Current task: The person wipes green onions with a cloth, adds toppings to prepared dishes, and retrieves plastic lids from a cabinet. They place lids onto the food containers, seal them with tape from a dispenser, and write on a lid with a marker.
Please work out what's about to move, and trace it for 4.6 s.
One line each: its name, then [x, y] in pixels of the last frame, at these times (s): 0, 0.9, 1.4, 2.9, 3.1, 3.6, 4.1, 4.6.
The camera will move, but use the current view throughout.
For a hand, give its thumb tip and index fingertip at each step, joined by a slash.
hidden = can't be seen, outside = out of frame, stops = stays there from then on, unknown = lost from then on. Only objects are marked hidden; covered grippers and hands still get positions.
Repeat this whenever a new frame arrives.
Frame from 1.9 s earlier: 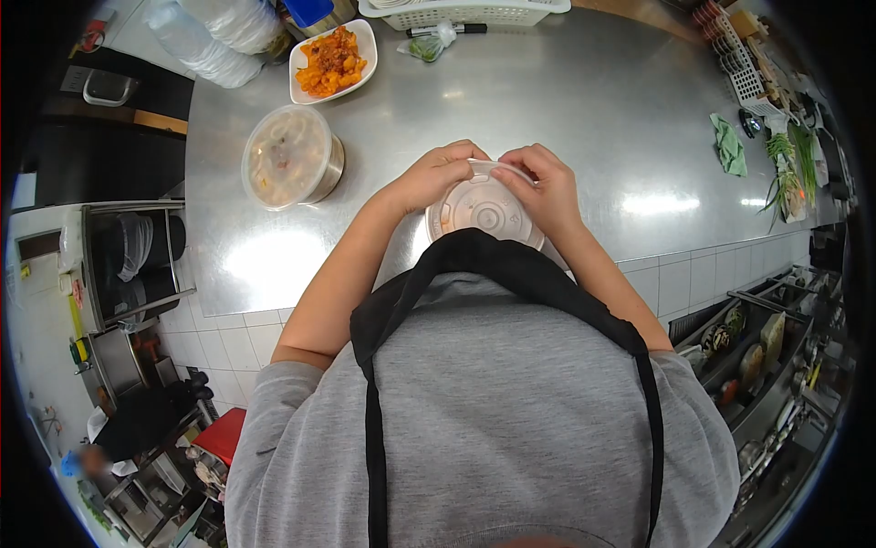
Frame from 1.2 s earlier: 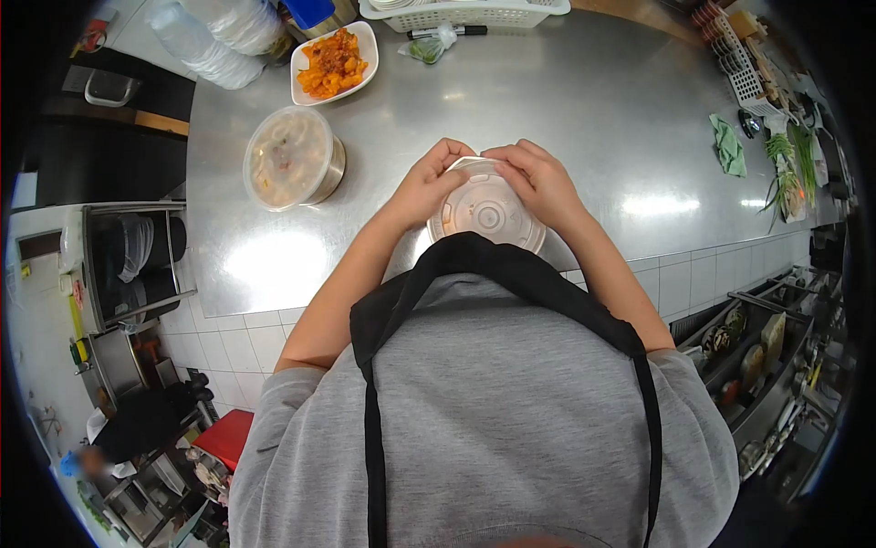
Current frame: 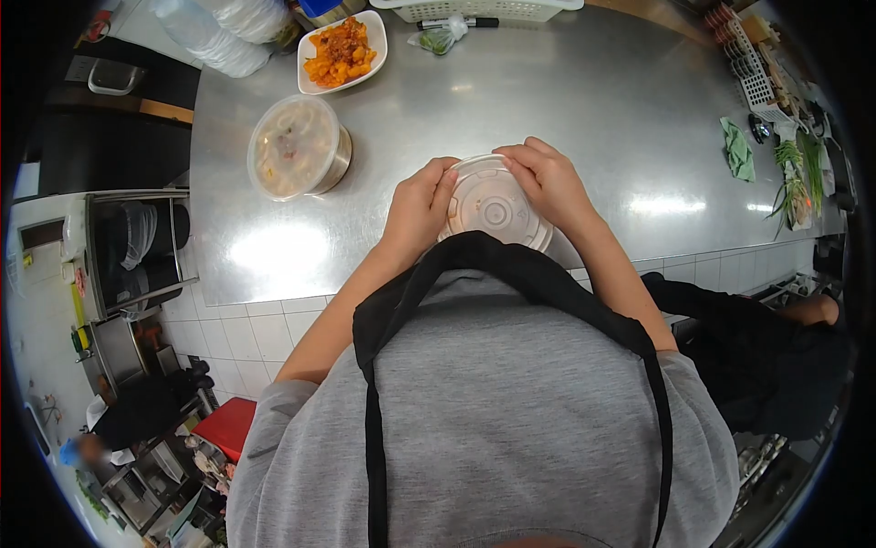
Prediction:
clear round plastic lid: [495, 210] [502, 204] [503, 204] [492, 100] stops
left hand: [453, 173]/[457, 169] [467, 163]/[472, 156] [484, 159]/[492, 153] [285, 132]/[262, 114] [294, 137]/[266, 121] [273, 12]/[284, 0] outside outside
right hand: [511, 162]/[503, 152] [525, 161]/[515, 152] [516, 155]/[511, 147] [296, 122]/[286, 92] [302, 110]/[285, 78] outside outside outside

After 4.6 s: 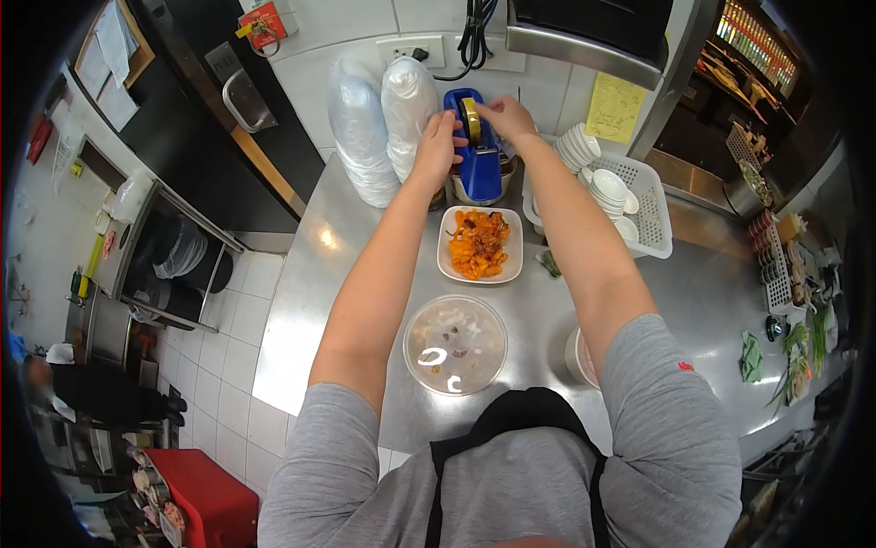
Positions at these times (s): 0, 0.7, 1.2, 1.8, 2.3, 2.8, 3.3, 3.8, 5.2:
yellowish tape roll with black core: [471, 118] [474, 115] [486, 182] [492, 350] [490, 365] [523, 333] [496, 116] [477, 107] [473, 122]
left hand: [450, 113]/[457, 113] [480, 163]/[495, 172] [466, 141]/[496, 155] [453, 229]/[501, 245] [526, 387]/[483, 298] [507, 338]/[509, 307] [478, 102]/[497, 92] [468, 82]/[483, 85] [459, 102]/[467, 93]
right hand: [478, 102]/[494, 97] [472, 119]/[476, 117] [505, 256]/[522, 201] [514, 291]/[498, 224] [539, 365]/[516, 289] [600, 341]/[583, 278] [560, 181]/[551, 157] [521, 140]/[516, 127] [512, 160]/[509, 150]

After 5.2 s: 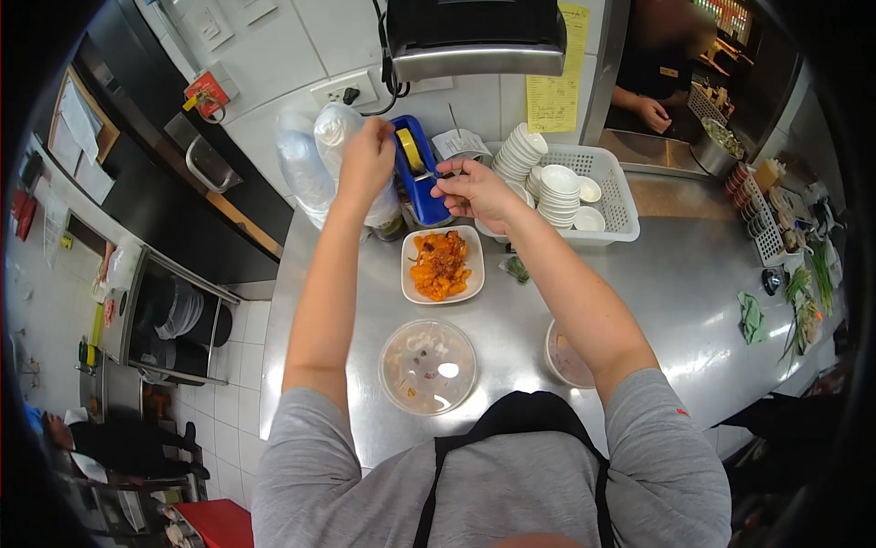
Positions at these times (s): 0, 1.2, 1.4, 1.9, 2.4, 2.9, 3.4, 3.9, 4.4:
yellowish tape roll with black core: [408, 148] [408, 148] [408, 148] [408, 148] [408, 148] [406, 143] [408, 141] [400, 127] [363, 97]
left hand: [383, 137]/[390, 126] [411, 179]/[439, 182] [418, 176]/[437, 181] [422, 175]/[430, 183] [416, 175]/[418, 179] [413, 159]/[408, 149] [422, 150]/[403, 133] [409, 133]/[384, 116] [388, 140]/[375, 119]
right hand: [440, 182]/[440, 171] [455, 216]/[457, 212] [458, 216]/[458, 210] [456, 230]/[453, 224] [468, 143]/[469, 130] [449, 145]/[449, 134] [416, 128]/[420, 114] [467, 134]/[461, 114] [606, 326]/[590, 279]

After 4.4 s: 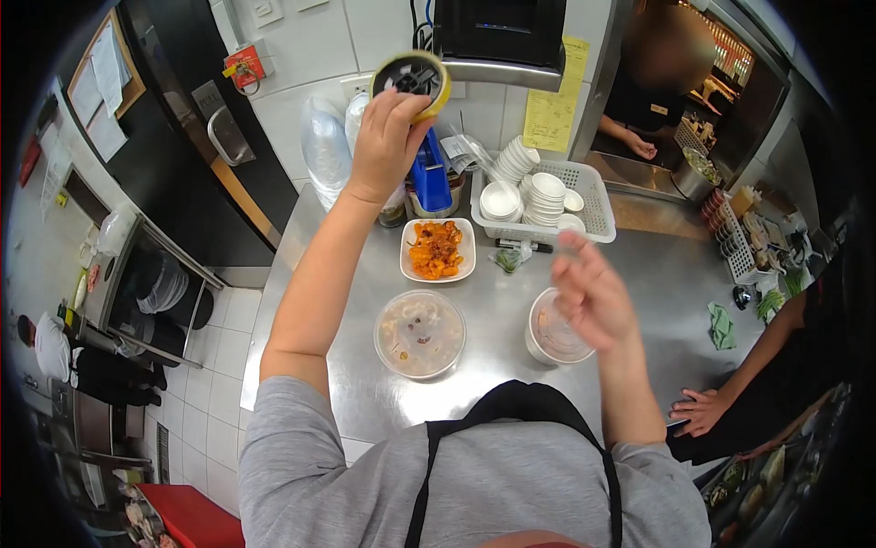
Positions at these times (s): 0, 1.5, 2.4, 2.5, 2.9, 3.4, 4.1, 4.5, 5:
yellowish tape roll with black core: [412, 85] [605, 177] [578, 183] [563, 186] [530, 167] [448, 118] [422, 132] [423, 138] [422, 144]
left hand: [428, 118]/[427, 98] [557, 210]/[623, 207] [594, 232]/[567, 162] [584, 235]/[568, 161] [543, 210]/[527, 139] [465, 116]/[443, 94] [426, 114]/[419, 118] [428, 118]/[413, 119] [427, 123]/[416, 118]
right hand: [584, 262]/[571, 231] [620, 187]/[596, 163] [579, 183]/[545, 166] [563, 189]/[529, 176] [531, 214]/[494, 204] [493, 280]/[481, 273] [469, 198]/[467, 190] [462, 190]/[460, 183] [464, 200]/[463, 190]

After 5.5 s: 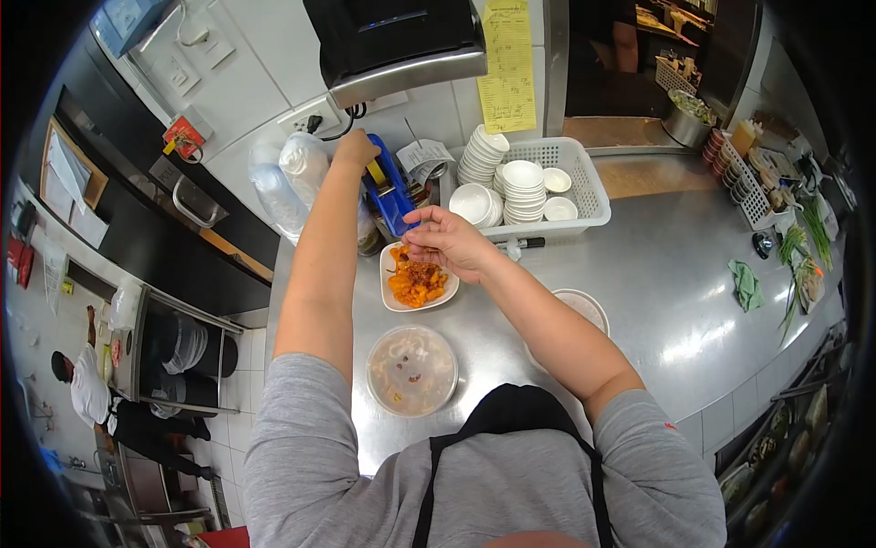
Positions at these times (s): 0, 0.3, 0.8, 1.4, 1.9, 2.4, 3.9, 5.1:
strip of clear tape: hidden hidden hidden hidden hidden hidden [416, 263] [411, 376]
left hand: [377, 151]/[367, 142] [374, 146]/[363, 141] [383, 147]/[369, 139] [390, 145]/[373, 138] [381, 158]/[364, 136] [388, 169]/[370, 146] [375, 186]/[404, 201] [362, 316]/[370, 319]
right hand: [411, 234]/[409, 220] [418, 231]/[416, 217] [413, 232]/[410, 219] [421, 221]/[419, 209] [416, 230]/[412, 216] [424, 234]/[418, 221] [433, 299]/[433, 282] [455, 421]/[460, 412]

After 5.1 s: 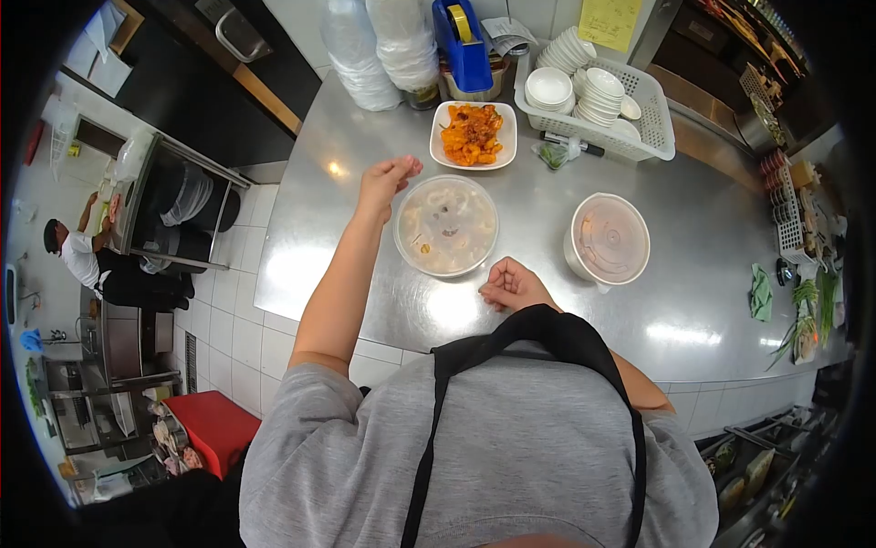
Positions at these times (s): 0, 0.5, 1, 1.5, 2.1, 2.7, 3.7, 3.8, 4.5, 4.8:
strip of clear tape: hidden hidden hidden [490, 102] [494, 132] [444, 224] hidden hidden hidden hidden
strip of clear tape: hidden hidden hidden hidden hidden hidden [470, 49] [481, 80] [561, 191] [624, 233]
left hand: [409, 155]/[415, 162] [429, 184]/[430, 175] [458, 56]/[470, 58] [455, 34]/[482, 51] [461, 61]/[458, 67] [387, 229]/[387, 233] [454, 41]/[475, 55] [456, 38]/[479, 54] [577, 90]/[576, 91] [624, 154]/[621, 156]
right hand: [482, 291]/[489, 282] [487, 263]/[494, 252] [479, 38]/[492, 27] [508, 126]/[517, 111] [535, 182]/[537, 155] [503, 228]/[498, 223] [482, 60]/[485, 45] [499, 97]/[501, 80] [551, 261]/[563, 251] [629, 315]/[639, 310]

